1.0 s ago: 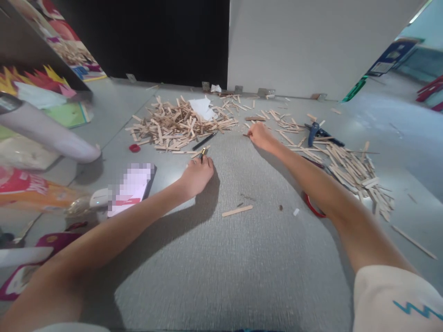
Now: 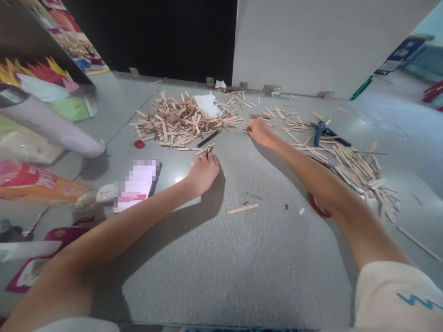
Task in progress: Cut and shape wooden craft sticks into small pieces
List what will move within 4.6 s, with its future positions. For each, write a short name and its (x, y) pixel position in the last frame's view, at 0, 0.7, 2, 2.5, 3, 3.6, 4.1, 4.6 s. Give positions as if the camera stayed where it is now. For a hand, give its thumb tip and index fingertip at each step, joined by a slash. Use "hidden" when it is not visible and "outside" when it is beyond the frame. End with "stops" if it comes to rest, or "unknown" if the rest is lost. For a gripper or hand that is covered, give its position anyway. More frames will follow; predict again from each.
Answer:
tweezer-shaped wooden stick assembly: (208, 151) (208, 151) (213, 153) (212, 149) (213, 153) (216, 154) (217, 156) (220, 151)
thin wooden sliver: (241, 168) (271, 174) (248, 180) (211, 188) (262, 134) (219, 187) (240, 158) (270, 143)
left hand: (202, 173)/(211, 160) (203, 173)/(212, 158) (200, 168)/(211, 167) (201, 165)/(212, 169) (207, 166)/(213, 164) (205, 162)/(216, 166) (206, 162)/(216, 162) (214, 161)/(224, 161)

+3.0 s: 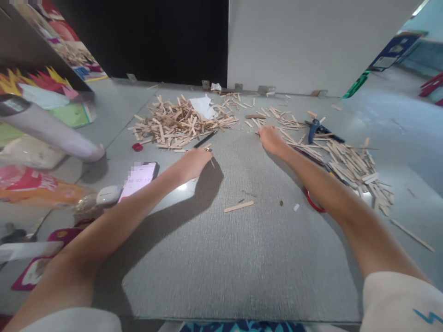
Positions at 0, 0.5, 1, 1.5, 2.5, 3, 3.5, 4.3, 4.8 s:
black pen: (205, 139) (205, 139) (205, 139) (205, 139) (205, 139) (206, 141) (212, 146) (254, 180) (253, 179)
tweezer-shaped wooden stick assembly: (210, 153) (212, 154) (213, 156) (215, 151) (231, 174) (227, 160) stops
thin wooden sliver: (257, 134) (215, 186) (236, 158) (265, 142) (269, 143) stops
left hand: (204, 167)/(210, 164) (201, 163)/(213, 166) (202, 162)/(213, 162) (210, 162)/(221, 161) (233, 173)/(230, 166) (199, 151)/(201, 150) (203, 158)/(206, 153) (183, 171)/(197, 163) unknown
right hand: (250, 140)/(252, 135) (225, 189)/(221, 194) (234, 163)/(235, 157) (266, 138)/(260, 144) (255, 188)/(243, 178) (253, 190)/(243, 184) (248, 204)/(241, 203) (254, 189)/(245, 177) (254, 187)/(244, 176)

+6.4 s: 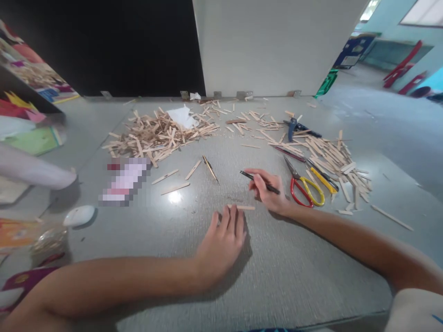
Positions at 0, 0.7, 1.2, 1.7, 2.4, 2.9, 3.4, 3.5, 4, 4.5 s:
black pen: (261, 183) (258, 184) (254, 187) (256, 190) (259, 186) (258, 187) (259, 189) (263, 188) (257, 195) (256, 193)
flat wooden craft stick: (242, 207) (234, 199) stops
right hand: (251, 175)/(243, 179) (230, 194)/(243, 198) (229, 193)/(244, 200) (231, 195)/(246, 200) (232, 194)/(244, 200) (231, 195)/(246, 200) (232, 194)/(244, 201) (232, 194)/(245, 202) (237, 187)/(236, 190) (242, 185)/(236, 184)

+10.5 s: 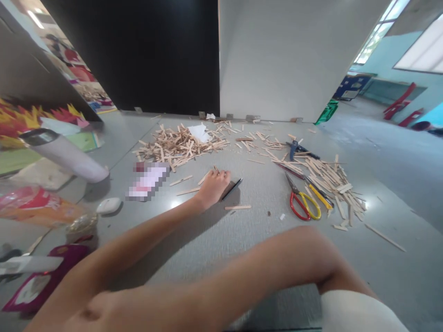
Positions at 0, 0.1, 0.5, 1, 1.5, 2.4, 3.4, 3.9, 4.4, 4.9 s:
black pen: (231, 189) (231, 189) (231, 190) (258, 208) (266, 215) (264, 211) (262, 200) stops
left hand: (221, 179)/(225, 179) (218, 182)/(221, 182) (217, 192)/(223, 192) (219, 193)/(223, 191) (237, 208)/(238, 209) (238, 212)/(240, 212) (247, 230)/(242, 218) stops

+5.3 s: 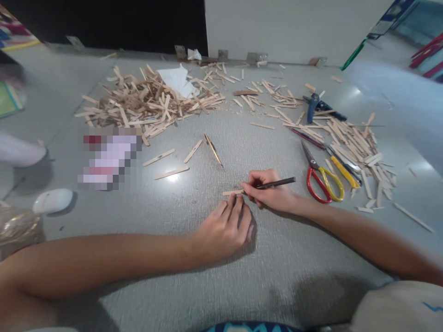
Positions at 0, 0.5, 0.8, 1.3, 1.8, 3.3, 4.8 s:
black pen: (273, 184) (273, 184) (273, 184) (291, 165) (271, 180) stops
right hand: (233, 187)/(252, 194) (233, 187)/(253, 196) (234, 186)/(254, 196) (244, 167)/(259, 176) (231, 188)/(251, 193) stops

